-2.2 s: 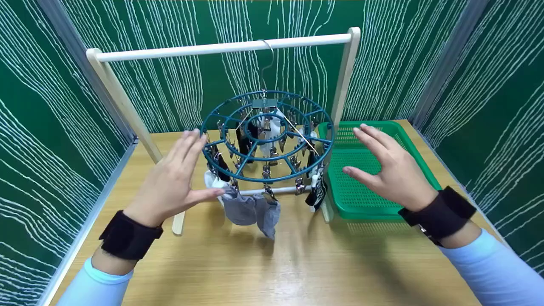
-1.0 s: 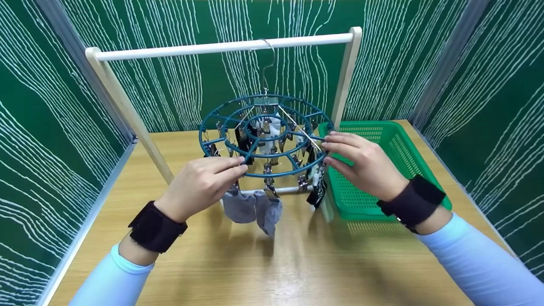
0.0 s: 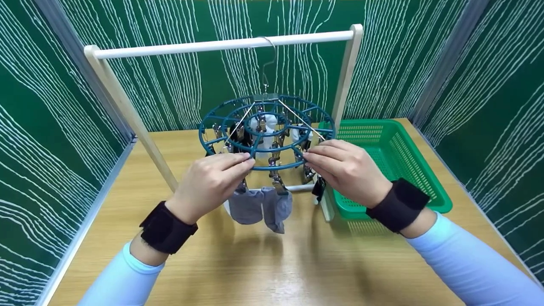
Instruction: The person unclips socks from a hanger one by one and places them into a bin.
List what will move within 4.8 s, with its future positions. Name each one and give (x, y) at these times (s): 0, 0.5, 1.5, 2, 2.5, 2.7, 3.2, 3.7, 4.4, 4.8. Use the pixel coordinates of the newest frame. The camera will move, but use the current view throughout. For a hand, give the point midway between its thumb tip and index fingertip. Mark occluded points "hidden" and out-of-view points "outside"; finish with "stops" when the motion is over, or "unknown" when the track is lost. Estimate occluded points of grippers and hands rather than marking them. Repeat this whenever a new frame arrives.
gray sock: (261, 207) (261, 207) (261, 207) (261, 207) (261, 207) (261, 207) (261, 207) (293, 199) (294, 202) (303, 205)
left hand: (264, 165) (269, 166) (294, 177) (300, 180) (298, 181) (297, 179) (296, 177) stops
right hand: (316, 159) (318, 155) (320, 154) (321, 155) (327, 164) (326, 180) (311, 204) (300, 207) (305, 203) (314, 209)

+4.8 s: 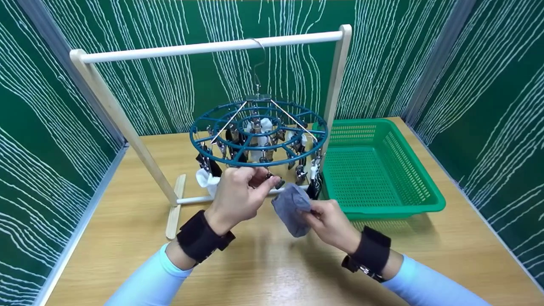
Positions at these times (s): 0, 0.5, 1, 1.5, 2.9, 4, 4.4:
gray sock: (292, 209) (308, 206) (334, 183) (355, 152) (341, 152) (347, 183) (349, 184)
right hand: (308, 210) (323, 208) (348, 185) (368, 155) (360, 146) (364, 177) (361, 166)

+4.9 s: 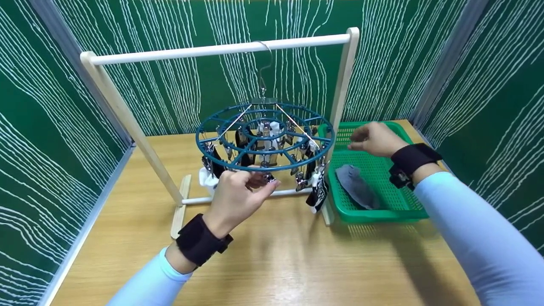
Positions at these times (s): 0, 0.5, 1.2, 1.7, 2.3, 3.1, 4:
left hand: (287, 181) (284, 181) (281, 178) (275, 185) (283, 165) (257, 165) (226, 153)
right hand: (359, 142) (359, 122) (335, 147) (331, 149) (328, 151) stops

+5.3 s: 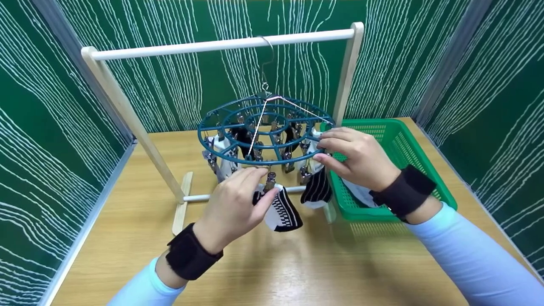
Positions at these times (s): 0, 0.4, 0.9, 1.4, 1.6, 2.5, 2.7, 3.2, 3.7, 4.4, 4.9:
black and white checkered sock: (280, 210) (280, 210) (280, 210) (280, 210) (280, 210) (280, 210) (279, 207) (279, 209) (280, 210) (291, 231) (307, 225)
right hand: (326, 151) (326, 151) (325, 153) (335, 157) (338, 165) (305, 206) (297, 205) (295, 213) (297, 214) (309, 211) (321, 204)

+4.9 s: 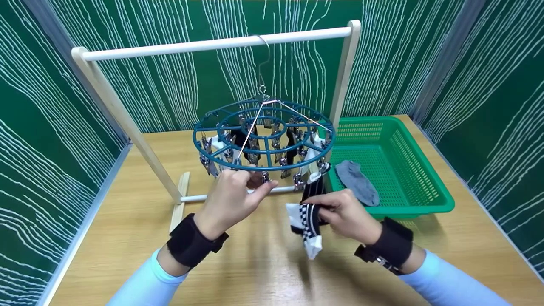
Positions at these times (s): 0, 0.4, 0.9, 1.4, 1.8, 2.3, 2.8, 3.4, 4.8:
black and white checkered sock: (306, 226) (325, 206) (361, 176) (367, 147) (361, 143) (360, 165) (359, 180) (353, 179) (348, 186)
right hand: (319, 203) (345, 184) (378, 153) (385, 128) (376, 126) (366, 150) (364, 171) (369, 175) (367, 131)

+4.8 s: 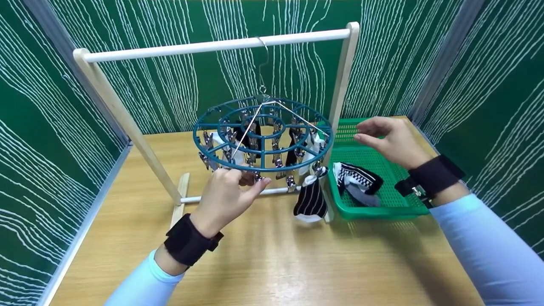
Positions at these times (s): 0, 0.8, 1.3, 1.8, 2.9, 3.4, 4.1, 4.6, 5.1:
left hand: (275, 181) (270, 181) (266, 180) (258, 178) (271, 166) (256, 167) (241, 158) (237, 158) (270, 176)
right hand: (366, 132) (330, 159) (318, 165) (318, 161) (311, 160) (323, 150) (321, 151) stops

